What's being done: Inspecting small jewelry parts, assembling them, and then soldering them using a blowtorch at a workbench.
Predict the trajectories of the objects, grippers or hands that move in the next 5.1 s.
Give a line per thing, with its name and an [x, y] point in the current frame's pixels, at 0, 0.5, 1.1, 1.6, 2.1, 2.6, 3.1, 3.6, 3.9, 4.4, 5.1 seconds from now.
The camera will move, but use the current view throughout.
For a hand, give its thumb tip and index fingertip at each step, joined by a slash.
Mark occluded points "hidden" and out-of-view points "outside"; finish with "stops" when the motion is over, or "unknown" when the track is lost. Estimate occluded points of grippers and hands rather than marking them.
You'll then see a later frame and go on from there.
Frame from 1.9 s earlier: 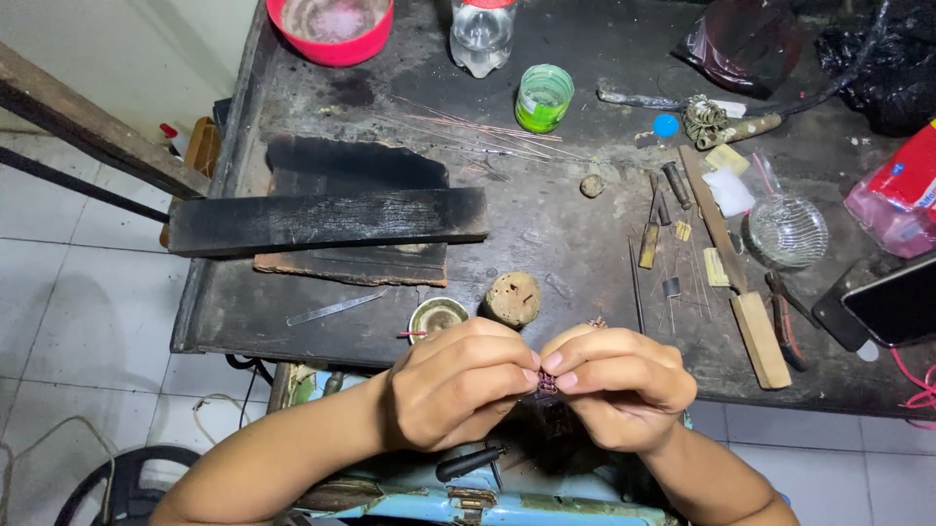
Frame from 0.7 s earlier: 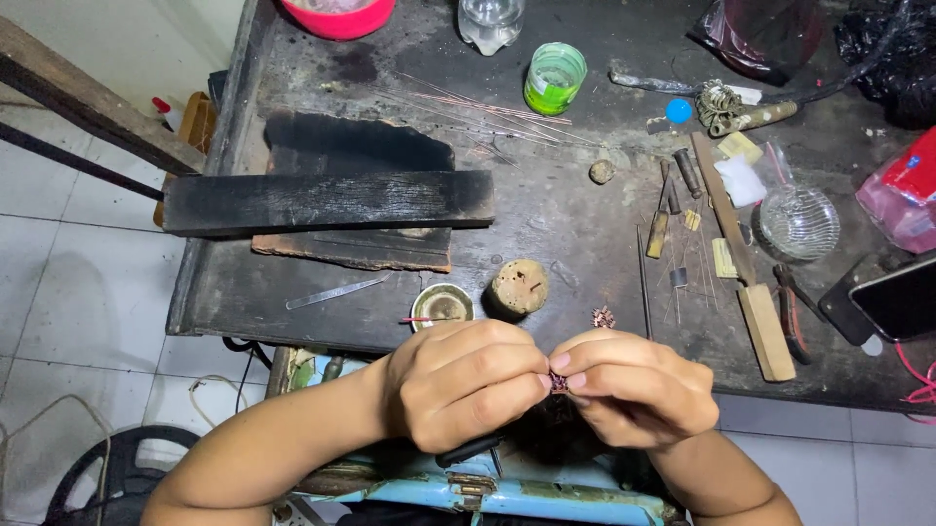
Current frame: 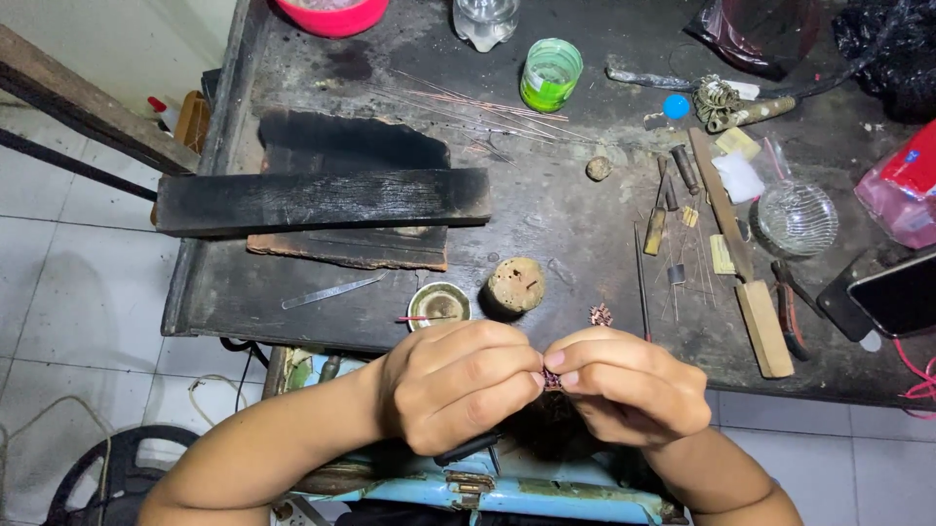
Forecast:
small copper beaded jewelry piece: [551, 378] [549, 380] [550, 382] [552, 361] [548, 334] [547, 320] [546, 326] stops
left hand: [521, 391]/[532, 377] [521, 391]/[530, 380] [514, 390]/[529, 370] [530, 366]/[536, 343] [530, 344]/[530, 326] [532, 330]/[530, 311] [527, 329]/[531, 315] [521, 331]/[528, 317] stops
right hand: [571, 387]/[571, 376] [566, 386]/[570, 376] [570, 386]/[579, 379] [563, 355]/[564, 349] [563, 334]/[564, 329] [559, 320]/[564, 318] [559, 327]/[560, 327] stops

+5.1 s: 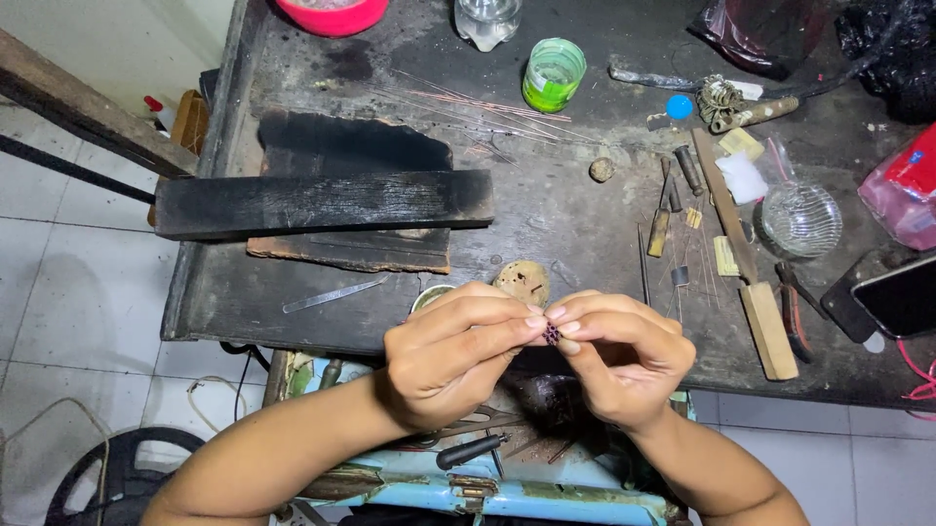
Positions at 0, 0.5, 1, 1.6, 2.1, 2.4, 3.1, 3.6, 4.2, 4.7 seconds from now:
small copper beaded jewelry piece: [551, 335] [551, 328] [548, 322] [552, 319] [554, 318] [554, 318] [554, 309] [547, 309] [549, 315] [554, 324]
left hand: [527, 335]/[536, 325] [535, 334]/[534, 320] [549, 341]/[536, 315] [546, 334]/[537, 316] [549, 335]/[539, 316] [548, 336]/[538, 325] [549, 329]/[536, 300] [546, 321]/[530, 298] [544, 318]/[542, 305] [547, 325]/[546, 313]
right hand: [563, 332]/[567, 333] [561, 336]/[565, 323] [561, 314]/[551, 311] [562, 309]/[558, 309] [561, 310]/[558, 308] [561, 308]/[558, 308] [570, 309]/[570, 287] [562, 310]/[555, 302] [561, 317]/[559, 311] [566, 328]/[565, 321]

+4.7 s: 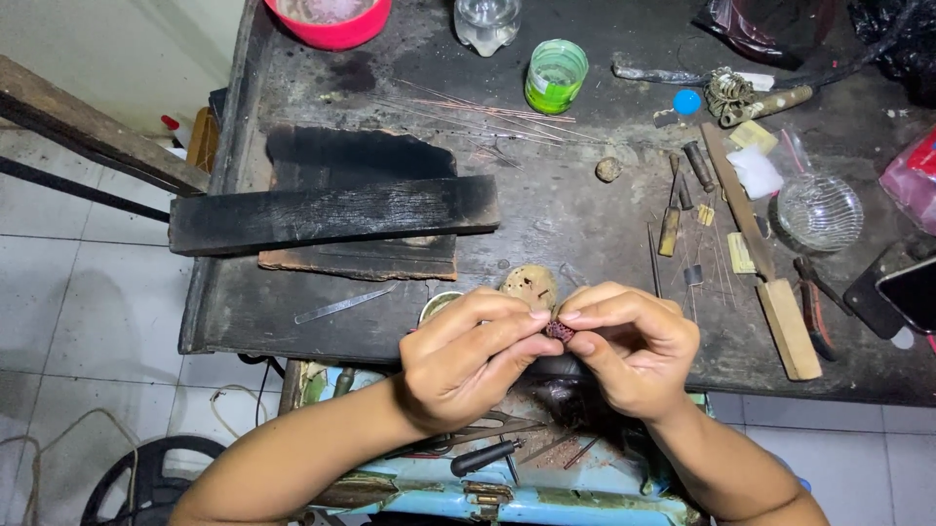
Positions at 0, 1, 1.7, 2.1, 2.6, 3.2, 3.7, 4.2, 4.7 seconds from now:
small copper beaded jewelry piece: [559, 330] [558, 335] [559, 336] [555, 332] [545, 308] [544, 296] stops
left hand: [551, 332]/[549, 321] [542, 341]/[540, 327] [545, 347]/[543, 329] [553, 353]/[520, 312] [550, 336]/[521, 285] [538, 322]/[524, 279] [530, 311]/[524, 278] [528, 316]/[531, 275] [526, 313]/[530, 273]
right hand: [572, 334]/[572, 327] [567, 335]/[569, 324] [573, 334]/[572, 326] [572, 326]/[579, 306] [566, 306]/[571, 282] [561, 302]/[569, 276] [540, 310]/[557, 284] [544, 317]/[560, 279] [539, 316]/[566, 268]

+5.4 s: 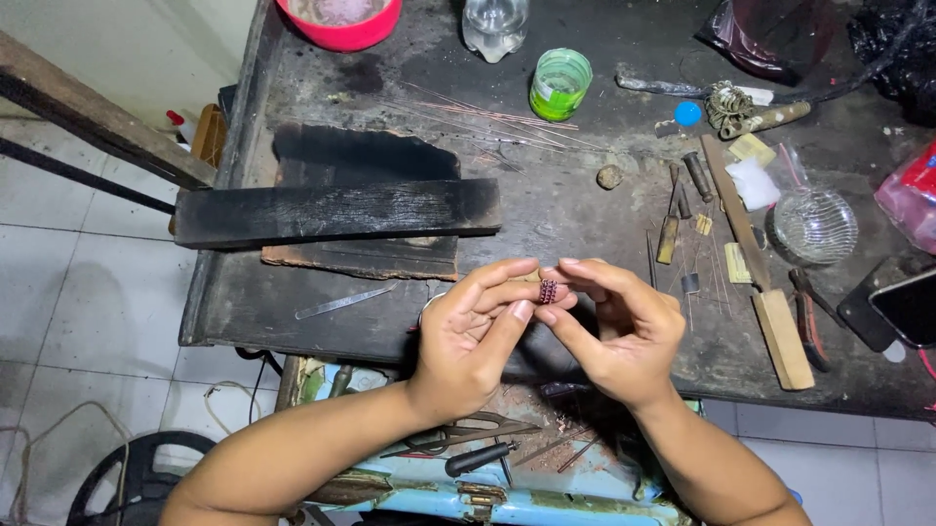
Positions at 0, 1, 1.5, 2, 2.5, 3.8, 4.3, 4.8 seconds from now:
small copper beaded jewelry piece: [547, 292] [548, 295] [548, 292] [552, 295] [561, 301] [511, 345] stops
left hand: [529, 308]/[536, 265] [525, 304]/[538, 266] [527, 302]/[540, 264] [527, 308]/[543, 268] [463, 310]/[464, 259] [412, 339]/[415, 338] stops
right hand: [544, 311]/[571, 266] [543, 310]/[573, 269] [541, 309]/[573, 267] [544, 309]/[579, 263] [561, 313]/[572, 285] [507, 354]/[511, 344] [511, 355]/[515, 336] [503, 358]/[503, 336]

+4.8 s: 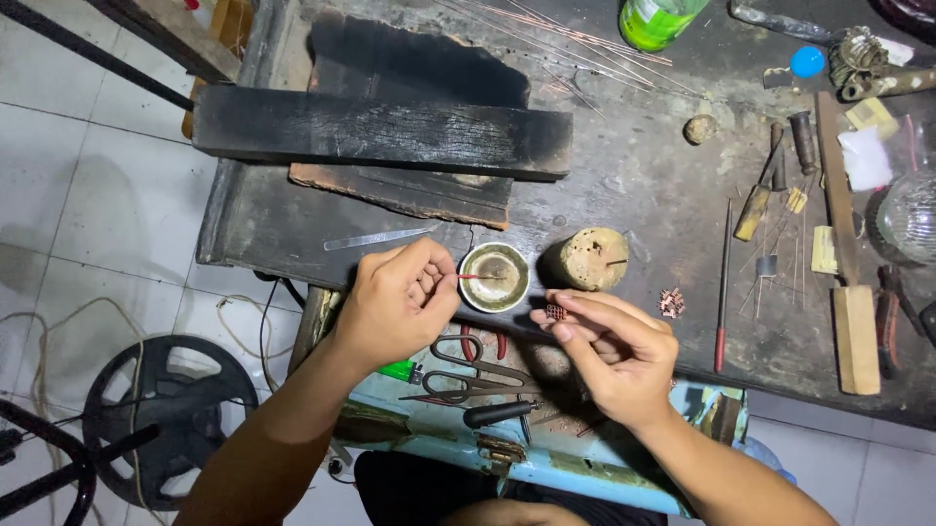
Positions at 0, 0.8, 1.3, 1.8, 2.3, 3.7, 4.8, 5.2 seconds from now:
thin red-handled applicator: [474, 276] [473, 280] [473, 279] [475, 280] [477, 292] [494, 300] [477, 279] [475, 278]
left hand: [448, 280]/[449, 282] [449, 281]/[446, 287] [449, 281]/[448, 288] [450, 281]/[449, 288] [453, 290]/[458, 295] [469, 298]/[474, 297] [454, 281]/[456, 284] [453, 278]/[451, 285]

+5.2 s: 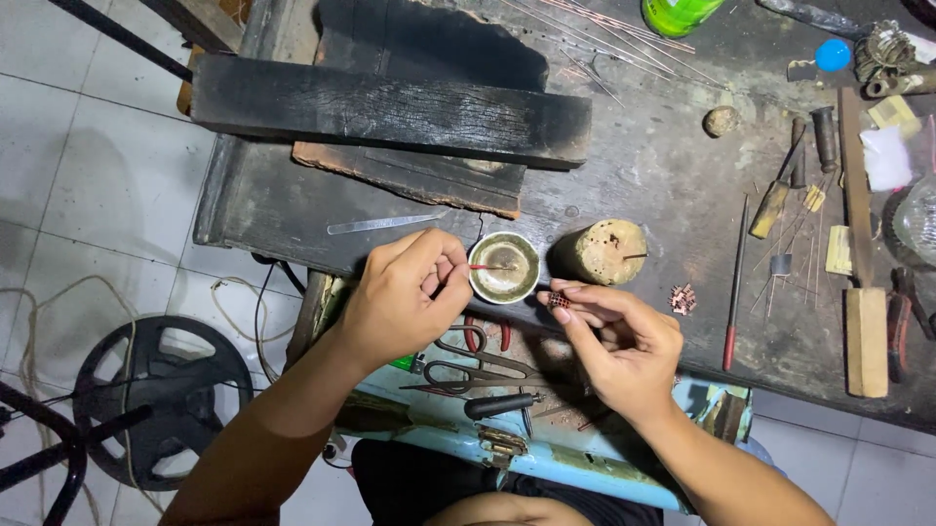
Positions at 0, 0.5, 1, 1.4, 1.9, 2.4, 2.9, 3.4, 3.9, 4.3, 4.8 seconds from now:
thin red-handled applicator: [484, 267] [485, 267] [486, 269] [495, 283] [505, 288] [505, 287] [504, 284] [487, 264] [488, 267] [487, 267] [493, 281]
left hand: [461, 267]/[459, 273] [466, 267]/[461, 275] [466, 268]/[462, 277] [470, 278]/[473, 284] [479, 283]/[483, 288] [478, 281]/[486, 284] [479, 278]/[487, 281] [463, 266]/[463, 271] [464, 266]/[461, 273] [465, 267]/[462, 276] [467, 275]/[469, 284]

